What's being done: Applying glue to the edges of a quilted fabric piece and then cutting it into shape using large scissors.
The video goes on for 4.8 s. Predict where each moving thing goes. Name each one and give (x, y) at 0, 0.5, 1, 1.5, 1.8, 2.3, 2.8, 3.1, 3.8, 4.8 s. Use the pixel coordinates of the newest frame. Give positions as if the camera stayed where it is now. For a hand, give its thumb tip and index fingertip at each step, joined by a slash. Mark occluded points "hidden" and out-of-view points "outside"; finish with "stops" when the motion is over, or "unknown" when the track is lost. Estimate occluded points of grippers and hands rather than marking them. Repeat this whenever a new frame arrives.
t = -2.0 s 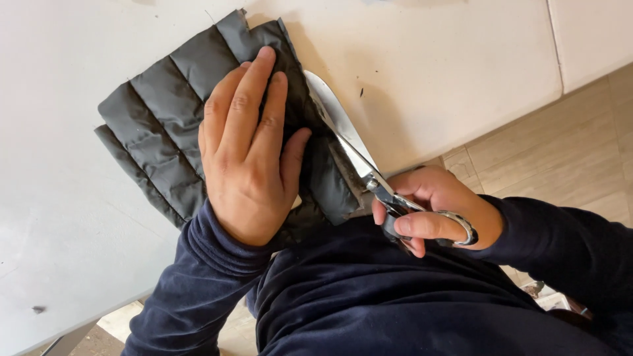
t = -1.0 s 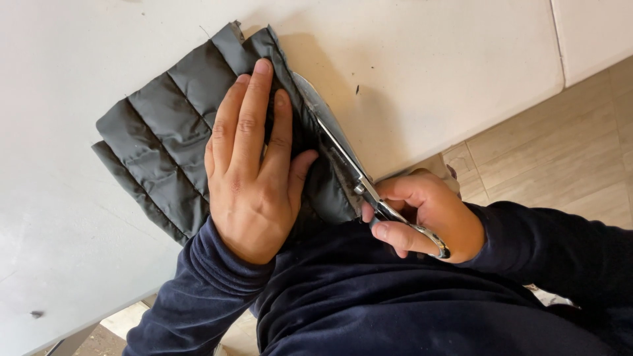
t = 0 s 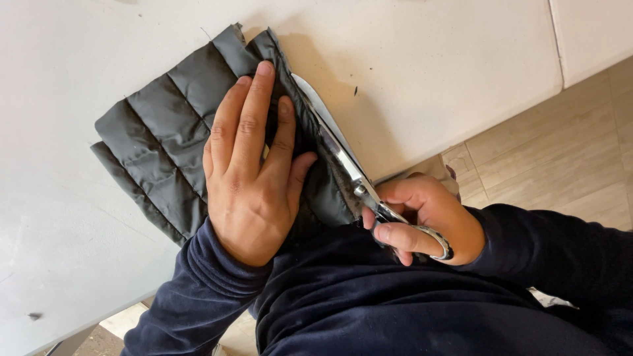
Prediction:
dark quilted fabric piece with slot: (226, 147) (227, 148) (204, 178) (110, 222) (113, 239) (125, 241) (115, 251) (113, 252) (101, 208) (105, 206)
large metal scissors: (362, 189) (367, 188) (468, 142) (516, 108) (472, 136) (390, 150) (397, 146) (401, 144) (446, 108) (450, 123)
left hand: (306, 142)/(287, 100) (308, 142)/(290, 101) (300, 165)/(274, 109) (245, 217)/(231, 233) (208, 207)/(217, 241) (218, 201)/(218, 237) (196, 198)/(203, 233) (191, 205)/(201, 235) (114, 210)/(127, 203) (154, 213)/(161, 212)
right hand: (377, 231)/(371, 233) (379, 224)/(377, 227) (504, 185)/(485, 193) (502, 145)/(510, 126) (478, 160)/(486, 144) (419, 142)/(363, 152) (435, 135)/(358, 148) (434, 142)/(367, 152) (466, 136)/(448, 101) (473, 162)/(441, 117)

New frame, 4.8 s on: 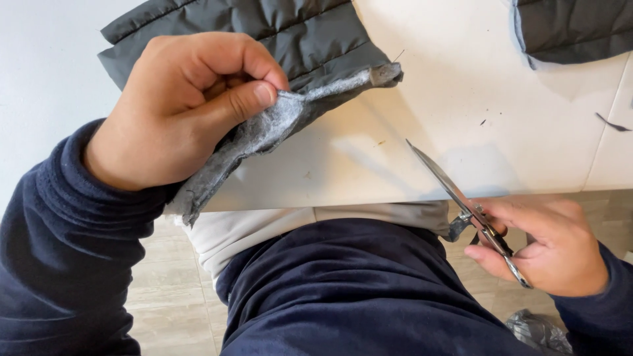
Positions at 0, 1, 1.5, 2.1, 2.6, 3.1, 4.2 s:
dark quilted fabric piece with slot: (252, 49) (180, 112) (184, 109) (193, 109) (200, 110) (201, 111) (186, 112)
large metal scissors: (472, 214) (491, 143) (488, 126) (484, 109) (467, 105) (468, 107) (484, 105)
left hand: (276, 90)/(279, 95) (303, 145)/(305, 184) (327, 143)/(308, 172) (312, 133)/(318, 151) (318, 135)/(317, 152) (316, 134)/(316, 154) (310, 145)/(309, 154)
right hand: (465, 249)/(471, 205) (501, 156)/(495, 126) (511, 137)/(499, 104) (522, 116)/(500, 69) (526, 67)/(482, 52) (532, 80)/(495, 58) (522, 110)/(501, 61)

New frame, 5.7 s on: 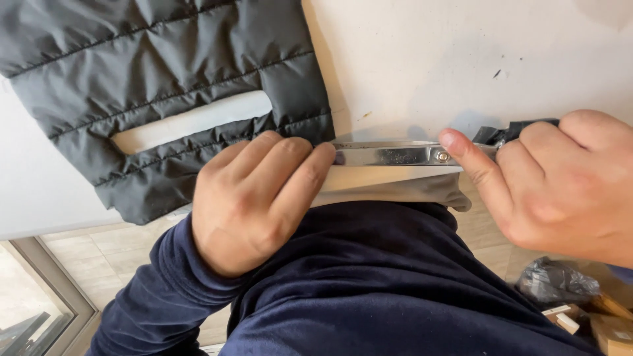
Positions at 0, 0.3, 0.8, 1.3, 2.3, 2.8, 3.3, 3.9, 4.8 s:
dark quilted fabric piece with slot: (170, 79) (173, 70) (168, 71) (167, 75) (160, 79) (164, 77) (160, 79) (152, 83) (171, 78)
large metal scissors: (440, 155) (448, 158) (473, 163) (452, 154) (451, 157) (437, 184) (446, 154) (456, 150) (463, 166)
left hand: (317, 144)/(319, 146) (291, 140)/(302, 131) (299, 137)/(295, 138) (300, 137)/(295, 145) (294, 134)/(298, 150) (288, 134)/(299, 150) (286, 135)/(298, 148) (283, 158)/(285, 156) (294, 139)/(293, 150)
right hand: (480, 136)/(449, 128) (490, 142)/(458, 131) (523, 159)/(475, 123) (518, 131)/(453, 117) (529, 141)/(453, 119) (490, 181)/(436, 154) (504, 139)/(447, 125) (526, 132)/(455, 122) (528, 150)/(462, 128)

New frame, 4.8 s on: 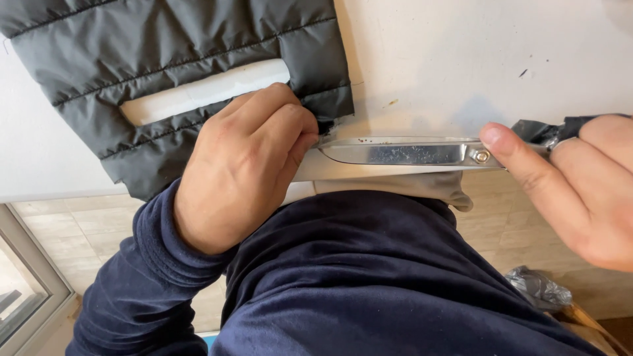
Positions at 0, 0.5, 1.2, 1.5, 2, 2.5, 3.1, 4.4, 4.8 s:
dark quilted fabric piece with slot: (186, 51) (197, 47) (197, 44) (185, 46) (187, 44) (195, 50) (195, 51) (189, 49) (189, 51)
large metal scissors: (480, 155) (455, 159) (463, 154) (464, 158) (469, 157) (473, 153) (465, 155) (461, 157) (450, 160)
left hand: (308, 122)/(307, 134) (316, 119)/(313, 133) (316, 116)/(311, 130) (307, 125)/(307, 128) (313, 130)/(302, 149) (313, 131)/(305, 141) (315, 133)/(307, 140) (315, 153)/(289, 159) (308, 133)/(291, 152)
right hand: (548, 139)/(480, 116) (514, 145)/(457, 133) (519, 144)/(463, 132) (525, 147)/(466, 134) (538, 145)/(476, 138) (524, 160)/(484, 122) (538, 133)/(474, 125) (527, 141)/(467, 135) (515, 145)/(456, 141)

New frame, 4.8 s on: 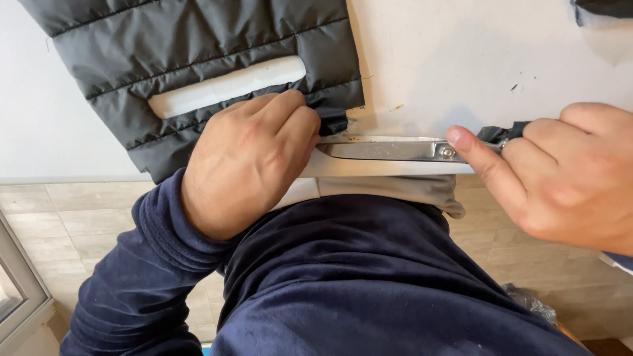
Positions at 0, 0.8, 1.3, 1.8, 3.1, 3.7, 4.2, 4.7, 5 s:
left hand: (314, 125)/(298, 144) (310, 123)/(302, 135) (305, 123)/(303, 138) (304, 122)/(301, 138) (314, 120)/(302, 136) (314, 124)/(304, 133) (308, 113)/(298, 122) (302, 130)/(290, 153) (302, 124)/(291, 143)
right hand: (505, 135)/(451, 133) (503, 146)/(454, 130) (489, 167)/(459, 125) (498, 171)/(467, 125) (495, 150)/(472, 130) (499, 150)/(459, 130) (520, 137)/(451, 122) (515, 142)/(451, 128) (508, 145)/(449, 130)

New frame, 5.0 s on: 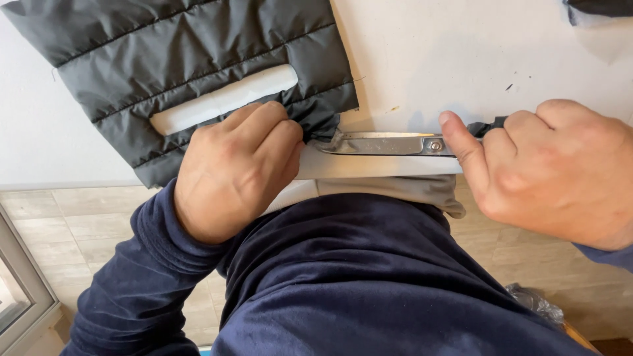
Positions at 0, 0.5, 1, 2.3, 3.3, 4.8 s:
dark quilted fabric piece with slot: (200, 61) (207, 61) (214, 69) (210, 55) (189, 57) (194, 57)
large metal scissors: (434, 145) (443, 156) (431, 150) (489, 129) (472, 110) (472, 110)
left hand: (294, 127)/(284, 147) (294, 129)/(292, 139) (303, 123)/(284, 141) (301, 124)/(299, 130) (313, 96)/(305, 98) (280, 99)/(296, 97)
right hand: (504, 134)/(444, 123) (481, 169)/(462, 130) (468, 155)/(473, 140) (511, 182)/(512, 166) (326, 179)/(319, 157) (322, 181)/(319, 150)

